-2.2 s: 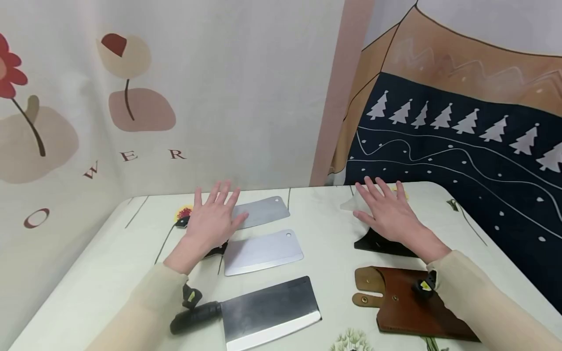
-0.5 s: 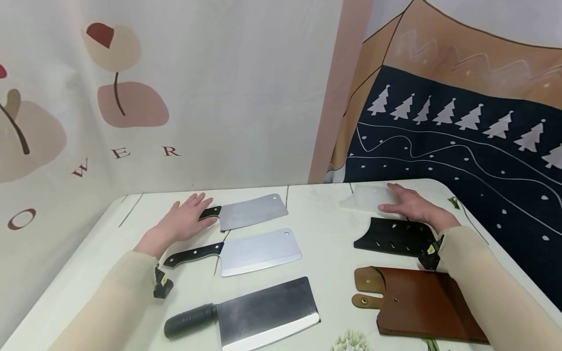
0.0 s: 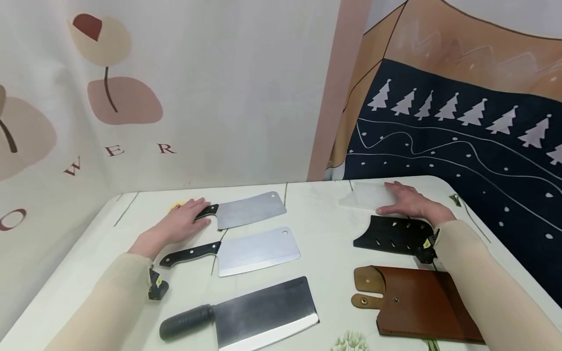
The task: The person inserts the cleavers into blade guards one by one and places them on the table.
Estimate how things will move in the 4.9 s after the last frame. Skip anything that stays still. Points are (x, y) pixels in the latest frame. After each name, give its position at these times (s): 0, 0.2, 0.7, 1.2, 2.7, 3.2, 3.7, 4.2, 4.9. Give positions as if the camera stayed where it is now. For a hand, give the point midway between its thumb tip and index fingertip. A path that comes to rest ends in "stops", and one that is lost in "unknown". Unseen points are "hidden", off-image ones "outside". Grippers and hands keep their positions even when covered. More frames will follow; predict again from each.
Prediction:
small steel cleaver with black handle: (239, 212) (239, 212) (239, 212) (237, 212) (236, 209) (234, 208) (235, 209) (243, 215) (253, 217)
translucent white blade guard: (371, 195) (371, 195) (367, 196) (369, 195) (371, 198) (374, 197) (384, 198) (378, 203) (341, 217)
left hand: (201, 212) (198, 212) (193, 212) (191, 212) (188, 213) (186, 212) (187, 212) (195, 216) (205, 220)
right hand: (375, 197) (375, 197) (375, 197) (375, 198) (374, 199) (379, 197) (386, 196) (371, 199) (342, 209)

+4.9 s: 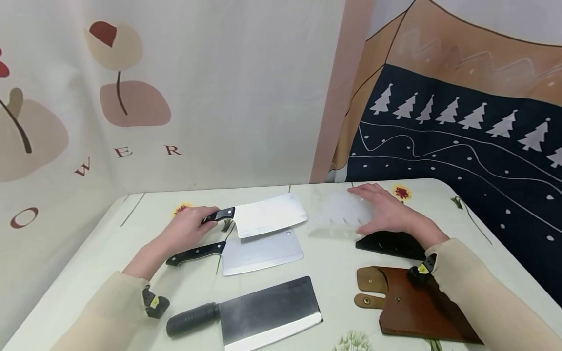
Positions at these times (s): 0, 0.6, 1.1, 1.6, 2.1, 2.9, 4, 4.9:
small steel cleaver with black handle: (258, 216) (259, 216) (262, 214) (262, 213) (262, 213) (264, 215) (262, 210) (269, 221)
translucent white blade guard: (345, 213) (337, 217) (337, 221) (338, 222) (337, 222) (338, 223) (338, 225) (339, 219)
right hand: (344, 210) (334, 218) (336, 222) (337, 223) (336, 224) (337, 224) (337, 225) (339, 220)

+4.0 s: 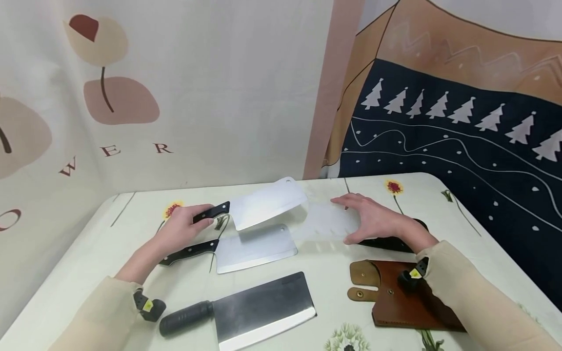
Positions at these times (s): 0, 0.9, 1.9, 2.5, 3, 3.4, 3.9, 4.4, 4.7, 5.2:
small steel cleaver with black handle: (255, 208) (262, 219) (257, 210) (259, 213) (262, 222) (263, 232) (260, 237) (260, 245) (259, 251) (271, 249)
translucent white blade guard: (331, 221) (332, 215) (332, 215) (332, 214) (337, 213) (339, 223) (339, 229) (338, 234) (337, 242) (328, 242)
left hand: (206, 215) (211, 222) (207, 223) (208, 225) (209, 230) (209, 237) (208, 238) (208, 243) (208, 247) (220, 247)
right hand: (330, 221) (332, 216) (330, 216) (331, 214) (337, 213) (339, 221) (339, 228) (337, 230) (333, 237) (327, 238)

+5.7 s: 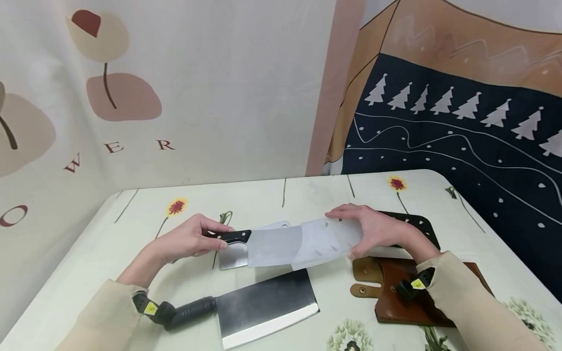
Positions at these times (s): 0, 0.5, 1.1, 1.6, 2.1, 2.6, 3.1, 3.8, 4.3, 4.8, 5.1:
small steel cleaver with black handle: (274, 247) (290, 240) (298, 237) (300, 230) (296, 209) (288, 196) stops
translucent white blade guard: (330, 240) (314, 239) (313, 237) (315, 230) (310, 210) (300, 197) (300, 197) (308, 196) stops
left hand: (223, 244) (241, 238) (250, 235) (251, 227) (245, 207) (237, 193) (235, 193) (227, 200) (220, 225) (190, 240) (186, 248)
right hand: (328, 236) (317, 235) (317, 231) (318, 225) (314, 208) (303, 195) (302, 195) (315, 198) (332, 205) (360, 215) (369, 222)

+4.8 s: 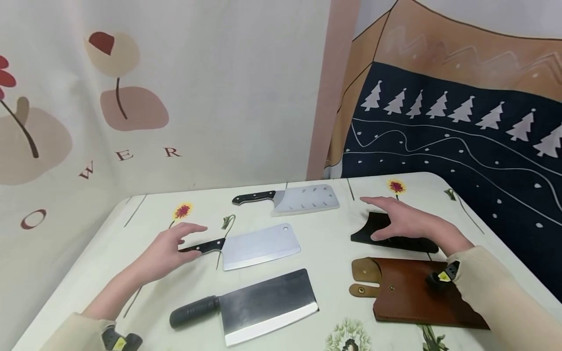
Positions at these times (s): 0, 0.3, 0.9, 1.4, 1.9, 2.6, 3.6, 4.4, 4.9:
left hand: (195, 241) (191, 249) (189, 255) (189, 254) (190, 255) stops
right hand: (358, 216) (368, 223) (374, 230) (377, 232) stops

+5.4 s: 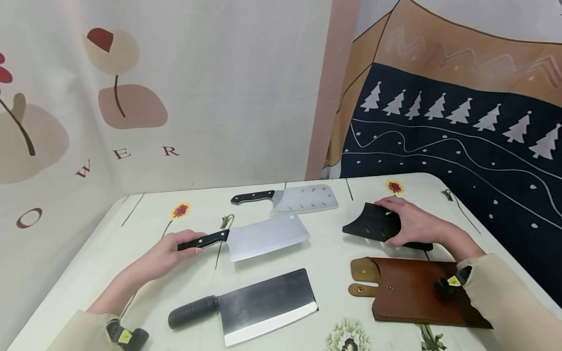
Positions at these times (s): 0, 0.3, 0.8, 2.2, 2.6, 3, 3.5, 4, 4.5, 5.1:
black plastic blade guard: (386, 225) (373, 229) (358, 244) (344, 251) (342, 248) stops
right hand: (372, 225) (358, 229) (343, 242) (329, 250) (326, 248) stops

